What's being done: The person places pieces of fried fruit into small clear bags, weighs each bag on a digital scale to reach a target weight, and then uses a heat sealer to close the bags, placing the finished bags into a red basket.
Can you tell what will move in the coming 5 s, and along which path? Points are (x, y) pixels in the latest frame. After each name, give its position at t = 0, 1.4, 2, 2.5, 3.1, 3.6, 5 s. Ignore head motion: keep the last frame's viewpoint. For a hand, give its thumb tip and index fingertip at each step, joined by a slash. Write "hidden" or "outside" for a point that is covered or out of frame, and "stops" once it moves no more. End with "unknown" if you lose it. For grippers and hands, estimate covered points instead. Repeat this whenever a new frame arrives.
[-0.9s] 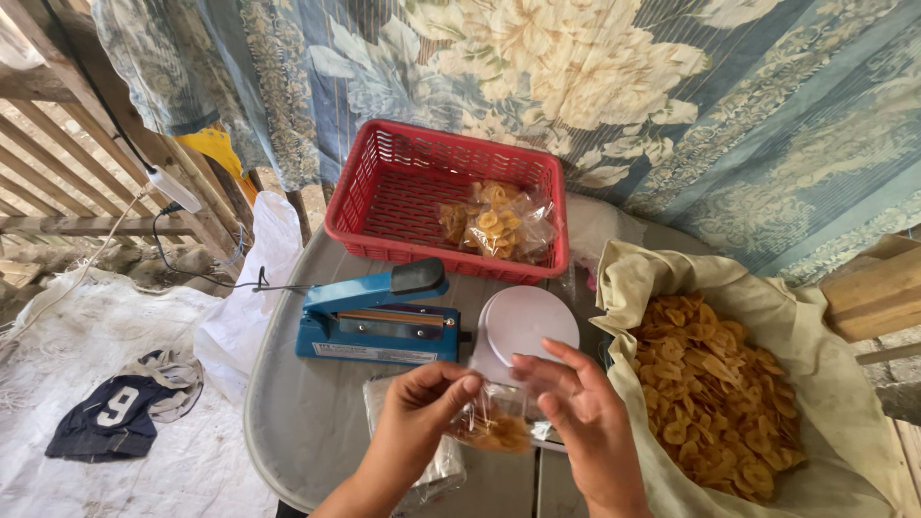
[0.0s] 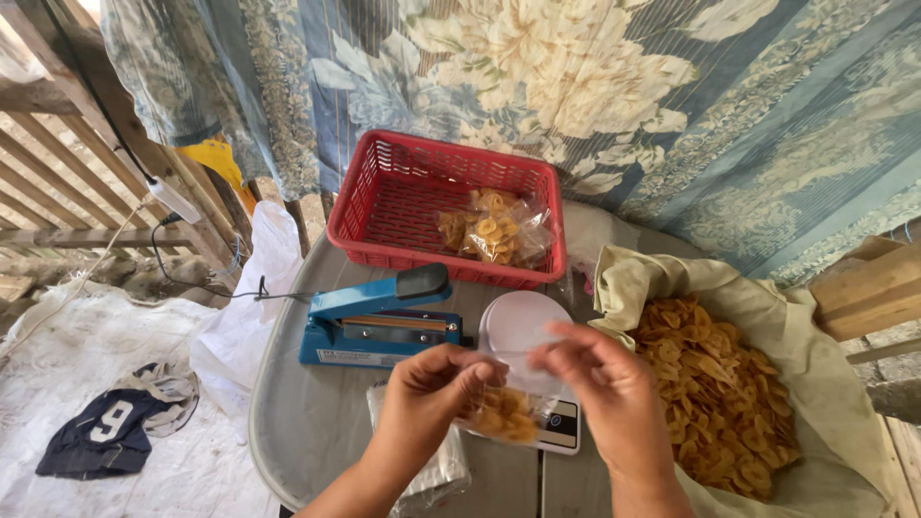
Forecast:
small clear bag of fried fruit chips: (504, 404) (467, 369) (483, 378) (491, 384) (461, 385) (492, 310) (408, 333)
left hand: (489, 373)/(495, 370) (423, 332)/(428, 334) (444, 353)/(442, 351) (458, 354)/(459, 353) (436, 349)/(435, 348) (358, 350)/(367, 351) (372, 346)/(382, 348)
right hand: (547, 364)/(542, 342) (511, 397)/(518, 365) (533, 377)/(521, 365) (533, 369)/(530, 347) (523, 362)/(508, 352) (504, 289)/(499, 279) (443, 356)/(430, 344)

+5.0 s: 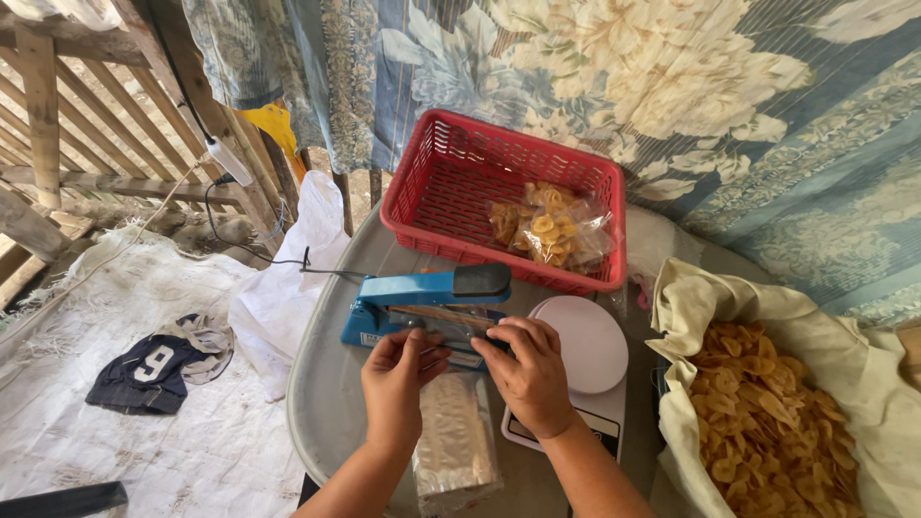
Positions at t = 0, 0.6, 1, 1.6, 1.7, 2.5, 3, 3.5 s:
small clear bag of fried fruit chips: (452, 325) (452, 325) (454, 326) (442, 279) (444, 278) (450, 282) stops
left hand: (414, 333)/(423, 336) (421, 337)/(427, 326) (433, 331)/(430, 323) (431, 330)/(424, 321) (431, 331)/(422, 321) (425, 335)/(410, 326) (429, 333)/(440, 335) (441, 333)/(451, 336)
right hand: (486, 353)/(476, 340) (486, 354)/(474, 340) (504, 348)/(496, 324) (492, 318)/(487, 297) (493, 321)/(488, 299) stops

